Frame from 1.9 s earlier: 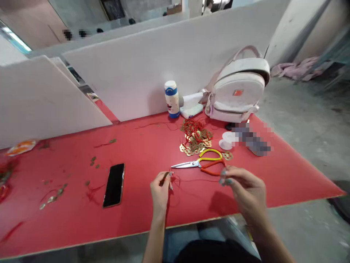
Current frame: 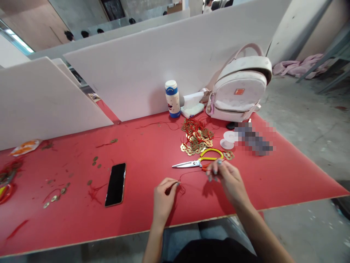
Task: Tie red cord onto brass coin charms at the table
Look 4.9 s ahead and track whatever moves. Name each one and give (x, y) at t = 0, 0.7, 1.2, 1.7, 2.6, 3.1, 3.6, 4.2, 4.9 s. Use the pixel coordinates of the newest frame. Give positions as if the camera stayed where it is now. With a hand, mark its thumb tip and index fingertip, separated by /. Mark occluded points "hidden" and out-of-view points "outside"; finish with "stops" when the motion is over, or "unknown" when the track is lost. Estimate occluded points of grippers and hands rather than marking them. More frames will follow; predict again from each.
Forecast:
brass coin charm with red cord: (177, 184) (179, 192) (178, 188) (178, 188) (177, 194) (178, 194) (183, 201) (174, 192) (185, 190)
left hand: (177, 183)/(182, 186) (187, 189)/(186, 194) (182, 186)/(182, 189) (181, 186)/(180, 185) (186, 192)/(186, 190) (179, 192)/(181, 193) (186, 200)/(188, 205) (173, 189)/(176, 193) (190, 190)/(189, 194)
right hand: (218, 160)/(215, 173) (203, 165)/(202, 158) (187, 188)/(185, 190) (187, 186)/(180, 189) (188, 176)/(190, 181) (184, 191)/(184, 190) (189, 197)/(188, 201) (180, 191)/(179, 196) (189, 178)/(192, 188)

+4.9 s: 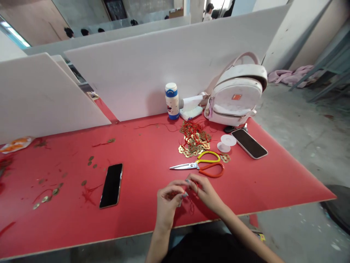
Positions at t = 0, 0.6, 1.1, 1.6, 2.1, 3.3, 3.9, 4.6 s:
brass coin charm with red cord: (183, 192) (175, 181) (174, 180) (177, 180) (182, 176) (176, 180) (174, 182) (171, 182)
left hand: (187, 192)/(186, 196) (178, 177)/(179, 179) (177, 177)/(178, 178) (179, 178)/(179, 179) (186, 173)/(185, 172) (181, 177)/(182, 177) (178, 178)/(180, 180) (174, 180)/(177, 181)
right hand: (187, 180)/(189, 191) (200, 188)/(188, 183) (183, 185)/(179, 182) (179, 191)/(176, 190) (183, 195)/(184, 197) (184, 176)/(181, 177) (207, 172)/(200, 170) (184, 193)/(177, 194)

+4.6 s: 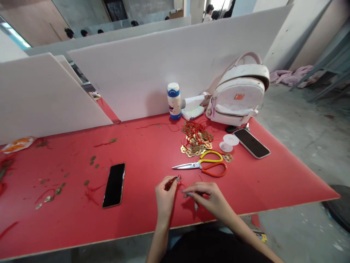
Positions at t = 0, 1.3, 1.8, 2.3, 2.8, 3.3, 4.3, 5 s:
brass coin charm with red cord: (174, 181) (182, 186) (185, 192) (182, 187) (183, 186) (182, 185) (180, 187) (181, 190)
left hand: (177, 179)/(180, 180) (183, 185)/(187, 187) (188, 192)/(189, 192) (184, 186)/(185, 188) (186, 186)/(185, 185) (186, 185)/(186, 184) (188, 186)/(185, 186) (187, 189)/(184, 189)
right hand: (187, 192)/(181, 193) (197, 176)/(190, 180) (228, 155)/(219, 161) (188, 188)/(188, 187) (185, 190)/(183, 194) (189, 184)/(183, 180) (189, 181)/(187, 184) (193, 178)/(194, 184)

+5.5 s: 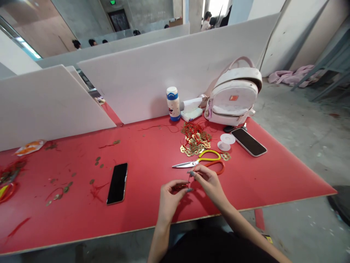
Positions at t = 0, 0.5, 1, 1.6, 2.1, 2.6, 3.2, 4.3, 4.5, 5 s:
brass coin charm with red cord: (183, 186) (183, 183) (188, 188) (189, 191) (186, 189) (185, 177) (182, 175) (181, 184) (184, 182) (187, 182)
left hand: (190, 187)/(188, 183) (183, 181)/(184, 183) (192, 187)/(194, 192) (191, 190)/(192, 195) (187, 186)/(189, 190) (186, 177)/(186, 181) (183, 173)/(183, 178) (184, 180)/(186, 183) (187, 181)/(188, 183) (189, 182)/(191, 183)
right hand: (192, 172)/(191, 175) (186, 185)/(187, 187) (192, 185)/(192, 188) (196, 185)/(192, 187) (195, 189)/(195, 194) (187, 171)/(187, 176) (183, 171)/(186, 177) (194, 185)/(190, 191) (197, 178)/(194, 185) (200, 167)/(195, 175)

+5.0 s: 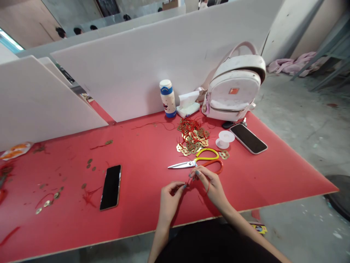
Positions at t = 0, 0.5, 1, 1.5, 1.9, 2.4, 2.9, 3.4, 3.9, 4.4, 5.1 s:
left hand: (186, 185)/(188, 185) (182, 183)/(185, 184) (181, 186)/(184, 185) (183, 190)/(187, 191) (185, 190)/(185, 191) (179, 185)/(180, 185) (180, 185)/(179, 183) (182, 185)/(180, 184) (183, 186)/(182, 184) stops
right hand: (197, 170)/(191, 178) (187, 176)/(185, 177) (186, 181)/(185, 183) (186, 187)/(189, 188) (192, 180)/(192, 180) (206, 167)/(207, 167) (182, 193)/(180, 194) (182, 196)/(178, 201) (185, 193)/(181, 195) (188, 178)/(188, 186) (189, 176)/(188, 183)

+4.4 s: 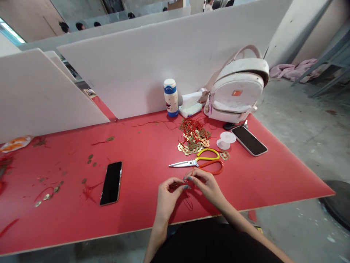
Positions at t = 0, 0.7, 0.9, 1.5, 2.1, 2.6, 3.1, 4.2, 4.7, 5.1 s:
brass coin charm with red cord: (182, 184) (181, 184) (179, 183) (180, 184) (183, 188) (180, 184) (181, 188) (185, 191) (174, 182) (175, 184)
left hand: (186, 184)/(185, 184) (187, 182)/(185, 183) (186, 181)/(184, 181) (185, 182)/(184, 178) (188, 187)/(187, 183) (181, 182)/(181, 184) (182, 190)/(184, 192) (184, 189)/(184, 192) (177, 179)/(177, 178) (178, 180)/(178, 180)
right hand: (190, 176)/(189, 183) (190, 174)/(189, 181) (189, 174)/(189, 182) (192, 173)/(192, 181) (193, 172)/(193, 180) (183, 183)/(182, 184) (184, 185)/(182, 188) (190, 176)/(192, 184) (185, 188)/(179, 194) (188, 181)/(181, 185)

